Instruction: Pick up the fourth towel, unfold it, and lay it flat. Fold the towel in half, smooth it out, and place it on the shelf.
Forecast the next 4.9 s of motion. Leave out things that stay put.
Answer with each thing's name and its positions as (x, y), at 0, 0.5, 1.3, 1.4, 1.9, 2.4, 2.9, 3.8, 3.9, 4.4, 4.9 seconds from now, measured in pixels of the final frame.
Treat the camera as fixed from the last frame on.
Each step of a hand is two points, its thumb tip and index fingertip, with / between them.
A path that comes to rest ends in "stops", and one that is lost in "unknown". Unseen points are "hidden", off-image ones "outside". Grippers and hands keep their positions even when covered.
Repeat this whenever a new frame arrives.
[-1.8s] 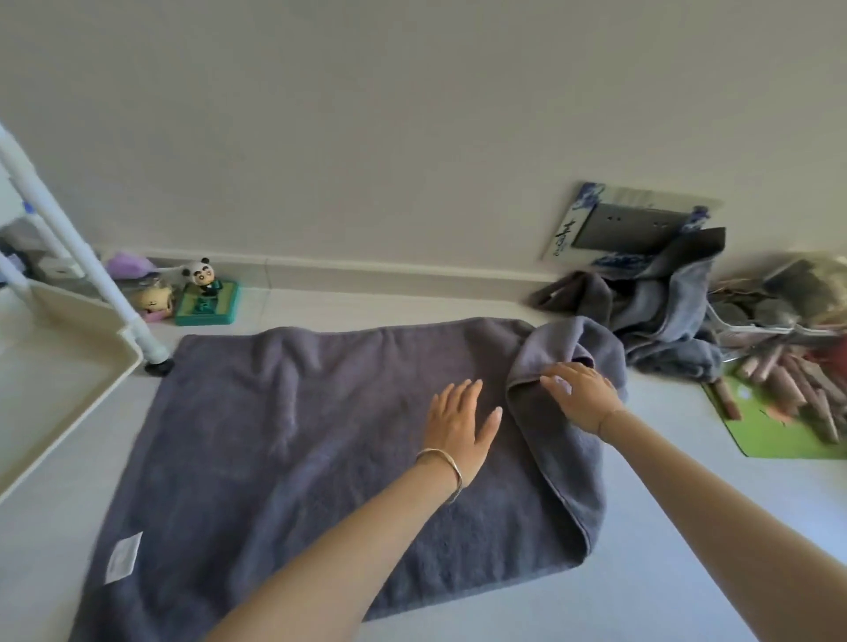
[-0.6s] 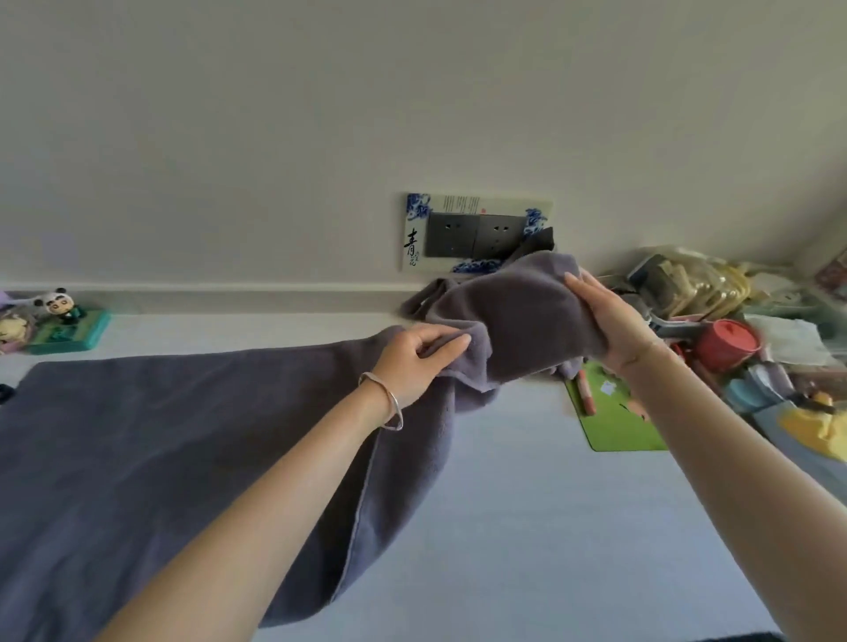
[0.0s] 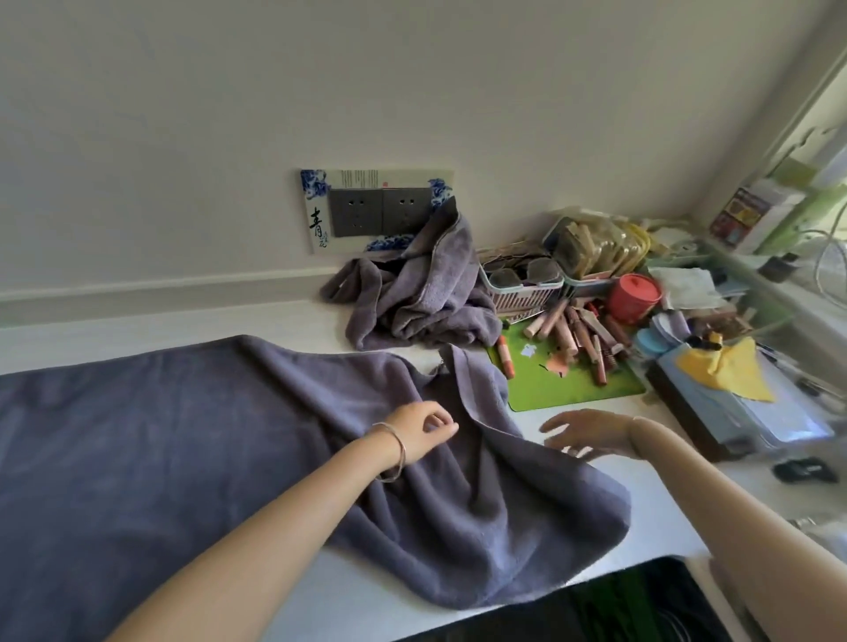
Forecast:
gray-purple towel: (251, 457) (263, 441) (417, 428) (348, 411) (363, 451) (372, 446) (372, 445) (235, 476) (179, 489) (130, 511) (166, 517)
left hand: (456, 428)/(450, 428) (427, 380)/(424, 359) (472, 319)/(464, 293) (483, 344)/(468, 316) (485, 458)/(466, 419) (483, 430)/(465, 413) (483, 441)/(467, 416) (232, 463)/(238, 421) (177, 467)/(175, 434) (39, 512)/(69, 513) (58, 528)/(124, 491)
right hand: (546, 445)/(542, 437) (445, 374)/(471, 355) (596, 297)/(598, 294) (567, 318)/(578, 296) (518, 421)/(514, 392) (610, 384)/(642, 373) (613, 364)/(625, 366) (300, 295)/(275, 271) (206, 310)/(179, 288) (167, 420)/(166, 419) (230, 474)/(242, 461)

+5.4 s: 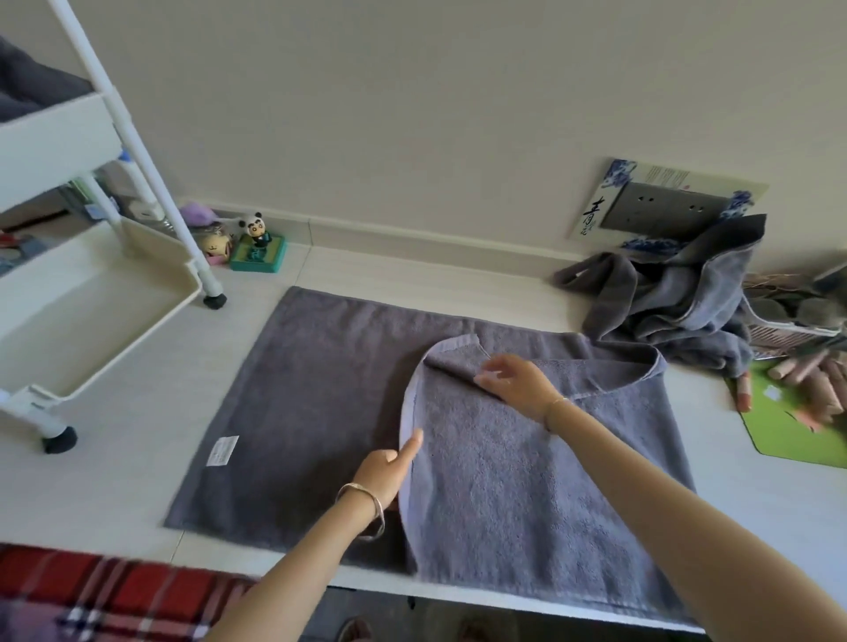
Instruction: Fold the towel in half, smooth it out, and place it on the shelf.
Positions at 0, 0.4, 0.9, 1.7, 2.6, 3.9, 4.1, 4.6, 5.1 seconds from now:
gray-purple towel: (443, 450) (450, 440) (457, 403) (342, 402) (391, 439) (398, 434) (398, 434) (402, 436) (411, 411)
left hand: (425, 432)/(390, 465) (446, 476)/(433, 472) (419, 396)/(412, 389) (231, 439)/(215, 443) (240, 427)/(239, 400) (324, 462)/(324, 417) (327, 443)/(326, 420) (398, 330)/(393, 317) (398, 293)/(400, 290)
right hand: (475, 376)/(481, 370) (469, 351)/(480, 363) (438, 205)/(436, 212) (298, 279)/(302, 289) (319, 361)/(321, 354) (323, 559)/(323, 566) (327, 552)/(325, 548) (466, 340)/(463, 333) (517, 333)/(526, 338)

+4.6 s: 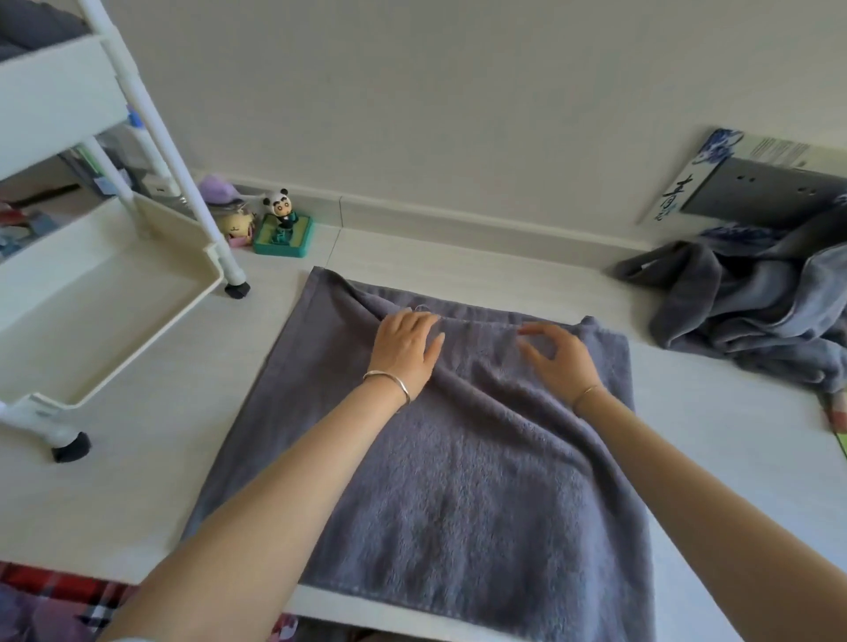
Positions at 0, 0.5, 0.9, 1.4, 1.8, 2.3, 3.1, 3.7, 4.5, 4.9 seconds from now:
gray-purple towel: (443, 450) (448, 421) (440, 432) (454, 429) (441, 442) (422, 428) (418, 421) stops
left hand: (443, 332)/(435, 315) (438, 285)/(440, 281) (513, 342)/(504, 311) (513, 341)/(504, 306) (522, 337)/(509, 303) (555, 417)/(543, 384) (566, 437)/(560, 389) (562, 485)/(553, 440) stops
right hand: (520, 344)/(515, 335) (573, 334)/(583, 340) (564, 315)/(575, 316) (628, 297)/(629, 321) (611, 335)/(635, 337) (624, 426)/(615, 431) (668, 446)/(684, 453) (649, 544)/(637, 530) (651, 533)/(655, 532) (675, 582)/(672, 567)

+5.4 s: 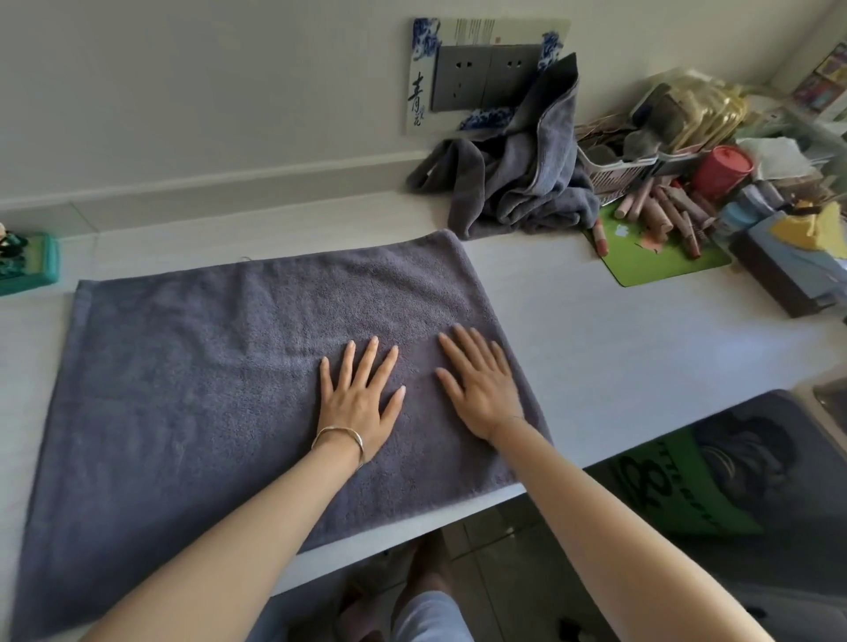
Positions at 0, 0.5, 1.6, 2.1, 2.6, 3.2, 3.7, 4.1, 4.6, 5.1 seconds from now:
gray-purple towel: (278, 404) (278, 404) (296, 402) (262, 412) (251, 419) (320, 420) (319, 418) (315, 381) (317, 385) (303, 377)
left hand: (400, 389)/(391, 349) (387, 296)/(372, 269) (362, 344)/(352, 333) (203, 401)/(202, 371) (139, 417)/(153, 414) (285, 383)/(279, 341) (224, 392)/(212, 382) (211, 306)/(191, 316) (204, 306)/(178, 320) (250, 306)/(246, 285)
right hand: (441, 369)/(443, 334) (412, 292)/(405, 267) (482, 327)/(480, 326) (270, 295)/(256, 268) (247, 333)/(243, 327) (363, 408)/(367, 409) (396, 347)/(415, 336) (385, 272)/(397, 270) (388, 273)/(398, 272) (326, 280)/(326, 261)

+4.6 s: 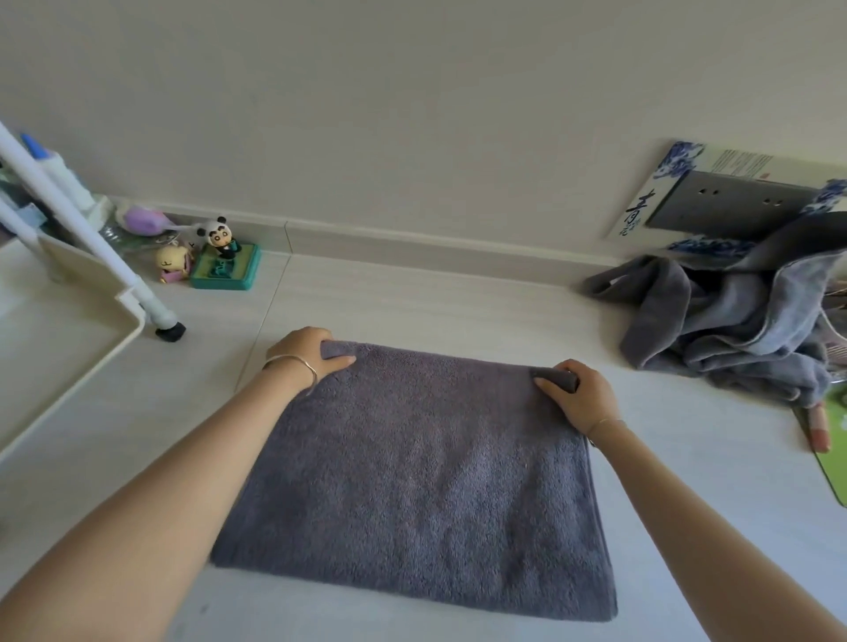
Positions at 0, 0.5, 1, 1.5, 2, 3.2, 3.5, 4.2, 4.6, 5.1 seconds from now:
gray-purple towel: (426, 470) (423, 468) (423, 468) (423, 468) (423, 468) (341, 474) (346, 454) (347, 462) (381, 500) (387, 502)
left hand: (355, 355)/(328, 360) (402, 382)/(400, 351) (369, 377)/(350, 342) (380, 499)/(374, 457) (350, 487)/(328, 429) (239, 427)/(270, 417) (212, 427)/(261, 420) (277, 469)/(270, 442) (328, 454)/(340, 428) (353, 463)/(338, 405)
right hand: (538, 380)/(550, 381) (482, 379)/(485, 353) (534, 394)/(553, 369) (449, 498)/(461, 456) (550, 508)/(575, 476) (354, 424)/(355, 400) (266, 445)/(300, 400) (370, 426)/(373, 409) (409, 469)/(420, 449) (410, 463)/(431, 412)

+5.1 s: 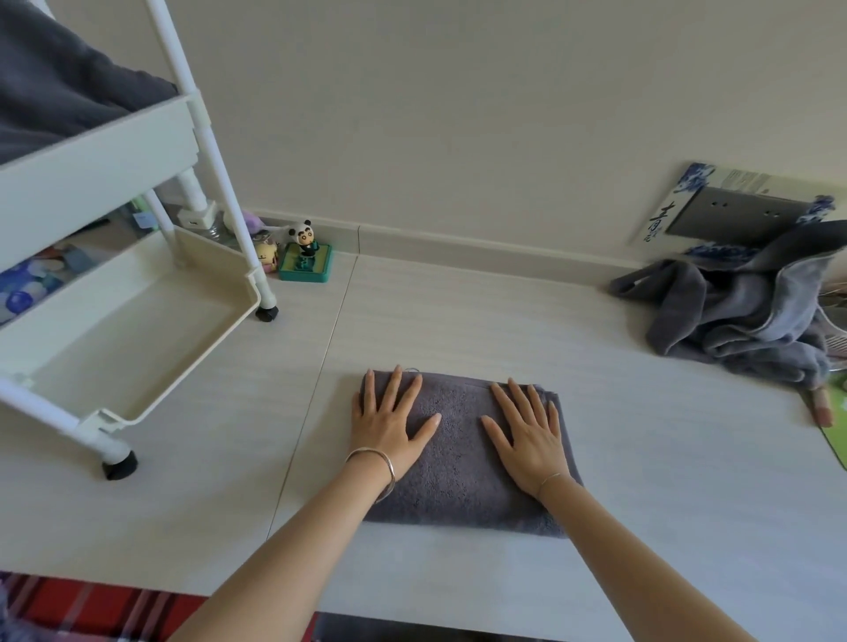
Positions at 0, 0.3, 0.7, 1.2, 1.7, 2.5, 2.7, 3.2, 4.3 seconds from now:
gray-purple towel: (461, 450) (461, 450) (466, 451) (459, 397) (137, 48) outside outside outside outside
left hand: (439, 413)/(416, 372) (396, 429)/(351, 407) (407, 450)/(362, 441) (387, 374)/(365, 376) outside outside outside outside outside
right hand: (484, 415)/(495, 379) (541, 429)/(570, 406) (531, 453)/(556, 471) (534, 382)/(535, 378) (302, 25)/(305, 24) outside outside outside (49, 32)/(7, 32)

